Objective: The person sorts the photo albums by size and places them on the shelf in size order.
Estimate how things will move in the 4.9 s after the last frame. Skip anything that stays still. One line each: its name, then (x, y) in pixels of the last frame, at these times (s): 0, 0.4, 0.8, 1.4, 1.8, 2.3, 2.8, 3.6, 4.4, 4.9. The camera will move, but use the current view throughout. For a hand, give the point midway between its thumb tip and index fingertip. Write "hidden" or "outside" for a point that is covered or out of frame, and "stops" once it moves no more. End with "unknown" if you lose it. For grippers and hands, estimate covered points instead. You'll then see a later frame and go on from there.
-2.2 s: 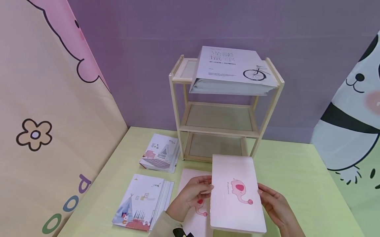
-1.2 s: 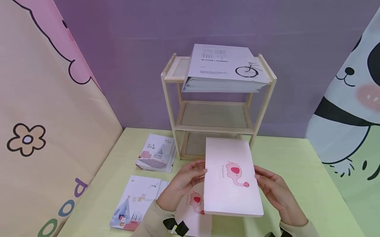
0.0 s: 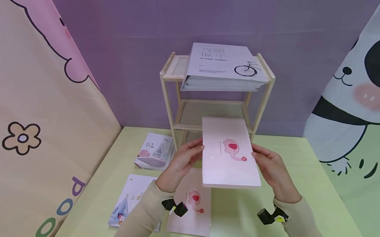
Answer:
pink elephant photo album: (228, 150) (229, 142) (229, 135) (228, 124) (227, 120) (224, 116) (224, 112) stops
left hand: (199, 143) (199, 136) (200, 131) (201, 123) (201, 119) (201, 115) (202, 112) (205, 113) stops
right hand: (244, 148) (244, 140) (244, 132) (239, 123) (237, 119) (233, 115) stops

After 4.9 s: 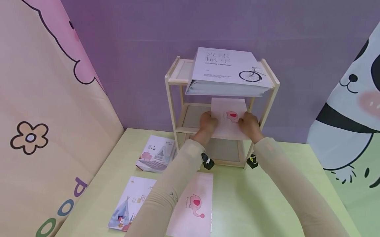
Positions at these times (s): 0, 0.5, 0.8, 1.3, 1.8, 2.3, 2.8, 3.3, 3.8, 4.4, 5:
left hand: (208, 117) (208, 117) (209, 118) (210, 119) (197, 121) (179, 151) (174, 166) (172, 176) (170, 180) (171, 183) (171, 183)
right hand: (236, 118) (236, 119) (236, 119) (234, 123) (222, 133) (213, 175) (209, 189) (210, 194) (209, 199) stops

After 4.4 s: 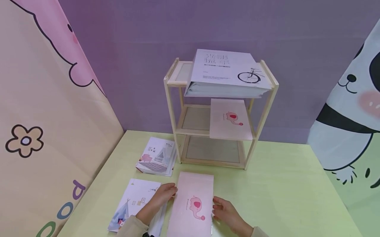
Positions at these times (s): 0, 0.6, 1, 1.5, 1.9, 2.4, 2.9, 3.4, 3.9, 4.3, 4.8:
pink elephant photo album: (193, 205) (193, 206) (193, 206) (193, 206) (193, 206) (194, 206) (195, 205) (195, 203) (197, 200) (198, 194) (198, 188)
left hand: (171, 185) (171, 185) (171, 185) (172, 186) (173, 187) (174, 189) (175, 189) (175, 188) (174, 185) (174, 180) (173, 173)
right hand: (207, 202) (207, 200) (207, 201) (208, 200) (208, 199) (207, 200) (208, 198) (210, 195) (211, 190) (212, 185) (213, 179)

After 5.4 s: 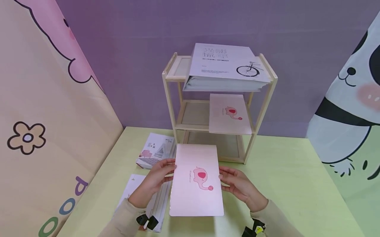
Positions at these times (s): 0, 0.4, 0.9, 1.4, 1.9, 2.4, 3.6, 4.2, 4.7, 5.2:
pink elephant photo album: (197, 178) (195, 175) (195, 172) (196, 168) (199, 159) (204, 149) (205, 131) (205, 124) (207, 118) (204, 115)
left hand: (172, 162) (171, 159) (170, 155) (171, 151) (173, 144) (178, 136) (180, 122) (182, 116) (185, 111) (186, 108)
right hand: (212, 170) (212, 168) (212, 166) (214, 161) (217, 152) (222, 142) (220, 125) (220, 119) (220, 114) (216, 111)

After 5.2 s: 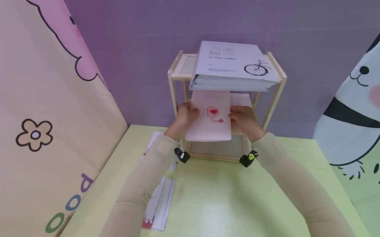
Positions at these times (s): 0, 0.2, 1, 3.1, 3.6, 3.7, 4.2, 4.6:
pink elephant photo album: (210, 114) (209, 113) (207, 109) (203, 108) stops
right hand: (222, 111) (220, 109) (216, 105) (211, 108) (210, 108) (210, 108) (215, 109) (216, 112)

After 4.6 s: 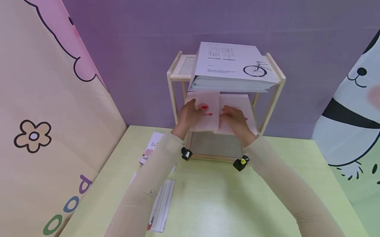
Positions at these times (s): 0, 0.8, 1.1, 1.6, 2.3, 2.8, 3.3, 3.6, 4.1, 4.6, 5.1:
left hand: (193, 104) (191, 121) (186, 127) (176, 138) (161, 151) (149, 159) (137, 168) (132, 174) (128, 178) (127, 182) (131, 184)
right hand: (215, 112) (215, 131) (213, 142) (207, 157) (190, 169) (185, 174) (178, 179) (174, 182) (169, 185) (166, 188) (167, 190)

